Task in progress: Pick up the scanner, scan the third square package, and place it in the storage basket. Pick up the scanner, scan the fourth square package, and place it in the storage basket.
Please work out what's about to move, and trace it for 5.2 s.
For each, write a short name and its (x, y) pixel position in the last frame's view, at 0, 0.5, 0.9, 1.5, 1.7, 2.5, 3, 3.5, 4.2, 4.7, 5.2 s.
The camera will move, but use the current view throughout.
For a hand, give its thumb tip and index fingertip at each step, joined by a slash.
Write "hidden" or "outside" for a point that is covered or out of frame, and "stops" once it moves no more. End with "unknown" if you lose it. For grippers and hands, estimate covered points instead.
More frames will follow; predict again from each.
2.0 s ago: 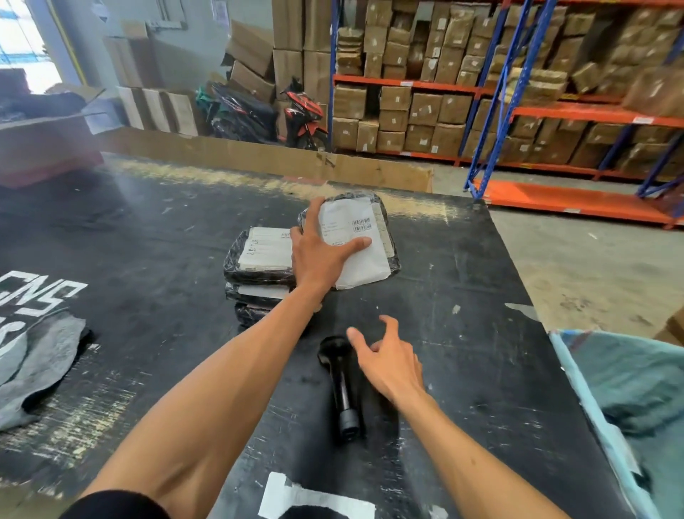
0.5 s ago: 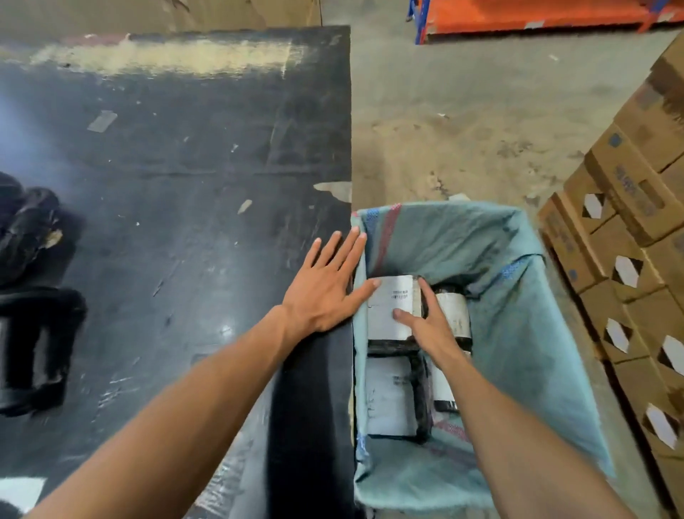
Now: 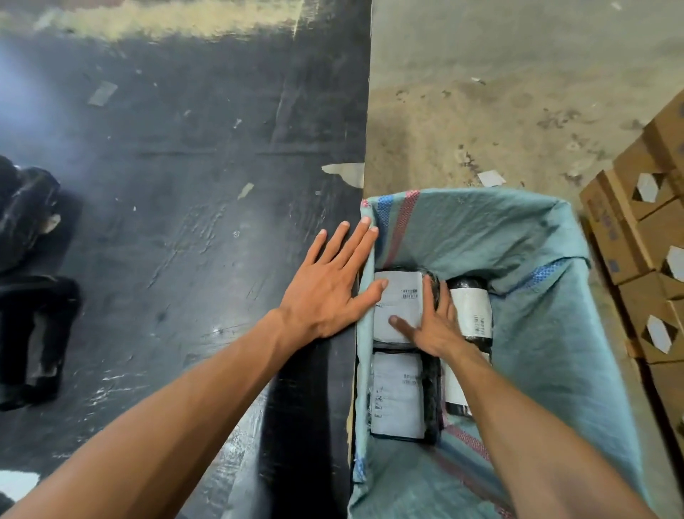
black handheld barcode scanner: (21, 334) (21, 334) (21, 334) (21, 334) (21, 334) (39, 340) (30, 294) outside outside outside (26, 299)
black-wrapped square package with white label: (5, 187) (5, 187) (5, 187) (5, 187) (5, 187) (13, 143) (16, 150) outside outside outside outside
left hand: (381, 279)/(370, 226) (378, 278)/(370, 229) (379, 282)/(371, 229) (342, 265)/(322, 220) (223, 212)/(200, 185) outside outside outside outside outside outside
right hand: (388, 318)/(426, 278) (379, 318)/(408, 285) (379, 316)/(407, 288) (378, 271)/(428, 239) (277, 231)/(348, 202) outside/(34, 250) outside outside outside outside outside

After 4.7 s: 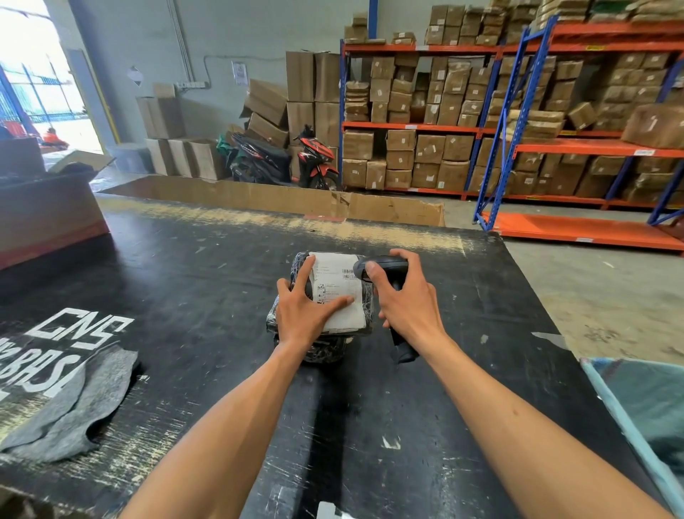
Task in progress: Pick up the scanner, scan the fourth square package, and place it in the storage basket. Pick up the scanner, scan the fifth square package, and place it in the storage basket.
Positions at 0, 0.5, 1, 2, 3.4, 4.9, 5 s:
black handheld barcode scanner: (395, 303) (380, 383) (372, 415) (370, 406) stops
black-wrapped square package with white label: (331, 292) (301, 278) (311, 291) (651, 423) outside hidden hidden
left hand: (353, 296)/(313, 255) (318, 277)/(269, 245) (332, 291)/(282, 260) (646, 374)/(609, 355) (638, 419)/(602, 383) (365, 294)/(339, 286) (343, 292)/(313, 286)
right hand: (369, 262)/(388, 253) (354, 337)/(374, 330) (344, 367)/(375, 350) outside outside/(613, 509) (406, 335)/(424, 322) (374, 342)/(396, 326)

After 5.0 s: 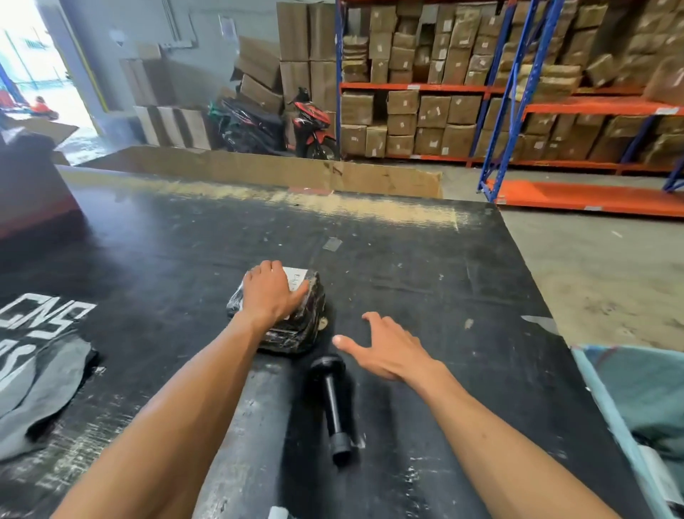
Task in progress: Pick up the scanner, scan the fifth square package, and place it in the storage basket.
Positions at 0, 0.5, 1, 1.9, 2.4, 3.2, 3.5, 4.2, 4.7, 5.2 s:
black handheld barcode scanner: (333, 405) (335, 408) (323, 346) (307, 328) (316, 325) (335, 415) (321, 402) stops
black-wrapped square package with white label: (280, 296) (281, 296) (275, 291) (266, 281) (261, 272) (278, 292) (346, 296) outside (623, 445) (596, 442)
left hand: (307, 279)/(276, 272) (291, 304)/(262, 267) (283, 321)/(261, 271) (295, 312)/(259, 264) (289, 290)/(248, 254) (297, 309)/(257, 272) (360, 317)/(326, 272) (638, 379)/(583, 341) (619, 396)/(584, 354) (616, 398)/(582, 357)
right hand: (334, 336)/(366, 315) (312, 386)/(333, 357) (308, 333)/(312, 304) (275, 284)/(295, 272) (285, 282)/(308, 267) (301, 364)/(338, 345) (415, 303)/(425, 292) outside (622, 443)/(634, 414) (589, 473)/(589, 410)

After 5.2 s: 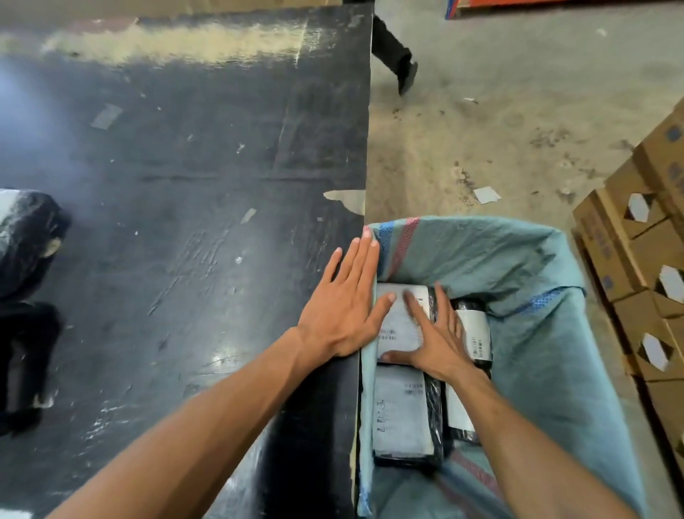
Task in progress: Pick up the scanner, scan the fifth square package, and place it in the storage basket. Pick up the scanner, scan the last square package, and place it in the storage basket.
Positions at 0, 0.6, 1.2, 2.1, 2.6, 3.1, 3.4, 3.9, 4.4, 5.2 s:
black handheld barcode scanner: (13, 358) (13, 358) (13, 358) (23, 369) outside outside outside outside (75, 374) (76, 374)
black-wrapped square package with white label: (404, 323) (409, 330) (403, 348) stops
black-wrapped square package with white label: (24, 238) (24, 238) (24, 238) (19, 240) outside outside outside outside outside (160, 267)
left hand: (389, 292)/(371, 242) (391, 293)/(372, 242) (228, 227)/(209, 212) outside outside outside outside outside outside (30, 243)/(50, 195)
right hand: (381, 358)/(410, 289) (388, 353)/(417, 303) (290, 274)/(350, 241) outside/(37, 292) outside outside outside outside (21, 323)/(101, 304) (54, 293)/(155, 206)

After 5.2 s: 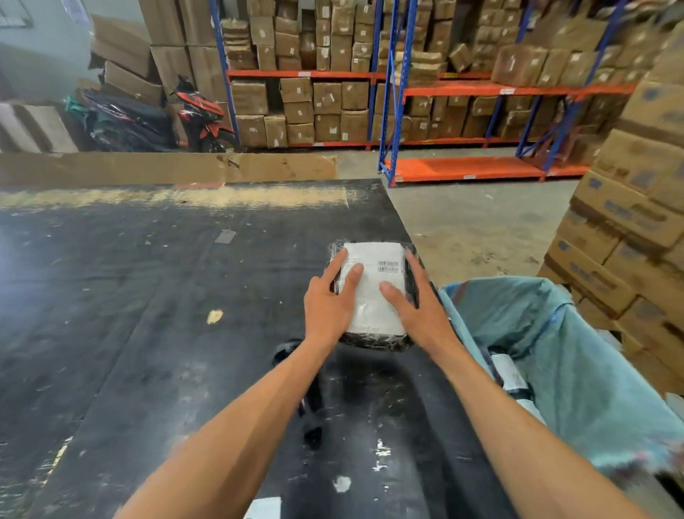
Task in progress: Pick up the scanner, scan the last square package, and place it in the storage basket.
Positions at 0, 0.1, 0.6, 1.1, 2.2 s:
black-wrapped square package with white label: (373, 292) (421, 296) (560, 360) (514, 418) (515, 427)
left hand: (357, 264)/(346, 247) (393, 262)/(390, 249) (505, 336)/(474, 311) (493, 339)/(466, 314) (494, 344)/(467, 317)
right hand: (379, 283)/(406, 248) (414, 294)/(443, 257) (555, 359)/(563, 326) (500, 416)/(498, 381) (494, 452)/(475, 397)

